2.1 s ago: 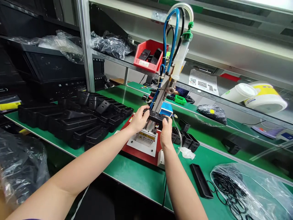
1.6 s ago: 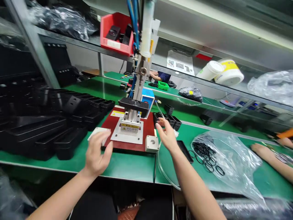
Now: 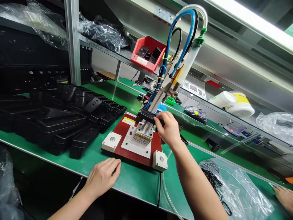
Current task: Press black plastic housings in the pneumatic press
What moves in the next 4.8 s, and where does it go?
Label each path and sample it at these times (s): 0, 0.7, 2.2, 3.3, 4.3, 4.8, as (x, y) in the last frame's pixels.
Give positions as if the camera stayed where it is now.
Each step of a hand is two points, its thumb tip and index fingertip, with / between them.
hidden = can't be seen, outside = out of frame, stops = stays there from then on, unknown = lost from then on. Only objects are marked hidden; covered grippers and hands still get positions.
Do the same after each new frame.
left hand: (118, 164)/(121, 165) (116, 153)/(118, 144) (117, 148)/(120, 140) stops
right hand: (155, 118)/(155, 118) (159, 167)/(158, 159) (169, 163)/(161, 161) (169, 163)/(162, 165) stops

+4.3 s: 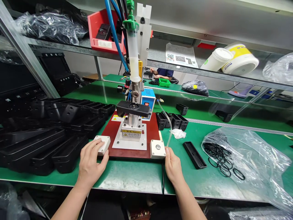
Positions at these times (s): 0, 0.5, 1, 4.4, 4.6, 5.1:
black hollow plastic housing: hidden hidden hidden (135, 185) (123, 175) (131, 103)
left hand: (106, 150)/(105, 142) (106, 150)/(105, 142) (106, 150)/(105, 142) (130, 218)/(134, 165) (125, 189)/(126, 154) (131, 102)/(129, 94)
right hand: (167, 149)/(160, 152) (167, 149)/(162, 154) (166, 149)/(162, 153) (135, 201)/(155, 189) (141, 184)/(137, 165) (139, 105)/(136, 103)

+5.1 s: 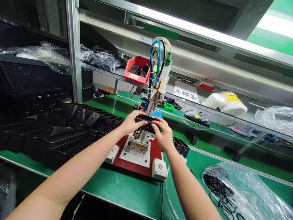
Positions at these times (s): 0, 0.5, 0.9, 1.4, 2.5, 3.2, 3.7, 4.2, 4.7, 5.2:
left hand: (148, 121)/(146, 115) (142, 114)/(146, 116) (141, 114)/(146, 116) (144, 114)/(143, 113) (140, 118)/(136, 117) (141, 118)/(138, 109) (141, 116)/(142, 113) (140, 116)/(144, 117) stops
right hand: (154, 124)/(151, 122) (154, 125)/(153, 122) (151, 127)/(165, 116) (156, 126)/(160, 119) (148, 144)/(148, 134) (154, 130)/(159, 120) (156, 126)/(155, 120) (153, 127)/(155, 119) (157, 125)/(154, 124) (156, 126)/(153, 123)

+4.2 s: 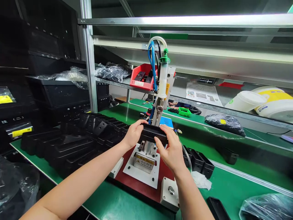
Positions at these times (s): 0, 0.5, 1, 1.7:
black hollow plastic housing: (153, 134) (153, 133) (151, 134) (155, 157)
left hand: (142, 125)/(148, 125) (143, 125)/(149, 124) (143, 124)/(148, 124) (145, 159)/(145, 138)
right hand: (157, 139)/(159, 129) (162, 136)/(159, 135) (160, 138)/(158, 133) (167, 169)/(174, 146)

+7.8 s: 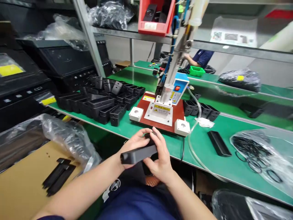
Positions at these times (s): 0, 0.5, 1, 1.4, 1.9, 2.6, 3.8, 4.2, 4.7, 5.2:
black ribbed cover plate: (139, 155) (162, 136) (172, 100) (172, 86) (171, 88) (167, 88) stops
left hand: (148, 138)/(149, 131) (162, 133)/(162, 117) (168, 90)/(167, 89) (165, 75)/(167, 79) (162, 77)/(166, 79) (161, 133)/(161, 135) stops
right hand: (141, 156)/(150, 134) (166, 146)/(169, 133) (181, 107)/(190, 92) (179, 87)/(178, 83) (177, 93)/(177, 86) (243, 151)/(243, 149) (180, 82)/(177, 85) (171, 86)/(170, 88) (171, 84)/(169, 87) (161, 93)/(166, 80)

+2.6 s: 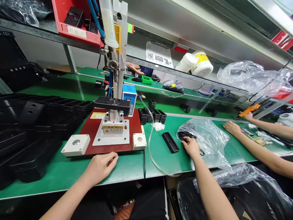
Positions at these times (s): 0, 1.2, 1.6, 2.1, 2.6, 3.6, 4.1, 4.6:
right hand: (184, 141)/(183, 139) (118, 101)/(117, 104) (111, 105)/(111, 106) (111, 102)/(110, 105) (104, 113)/(108, 97) unknown

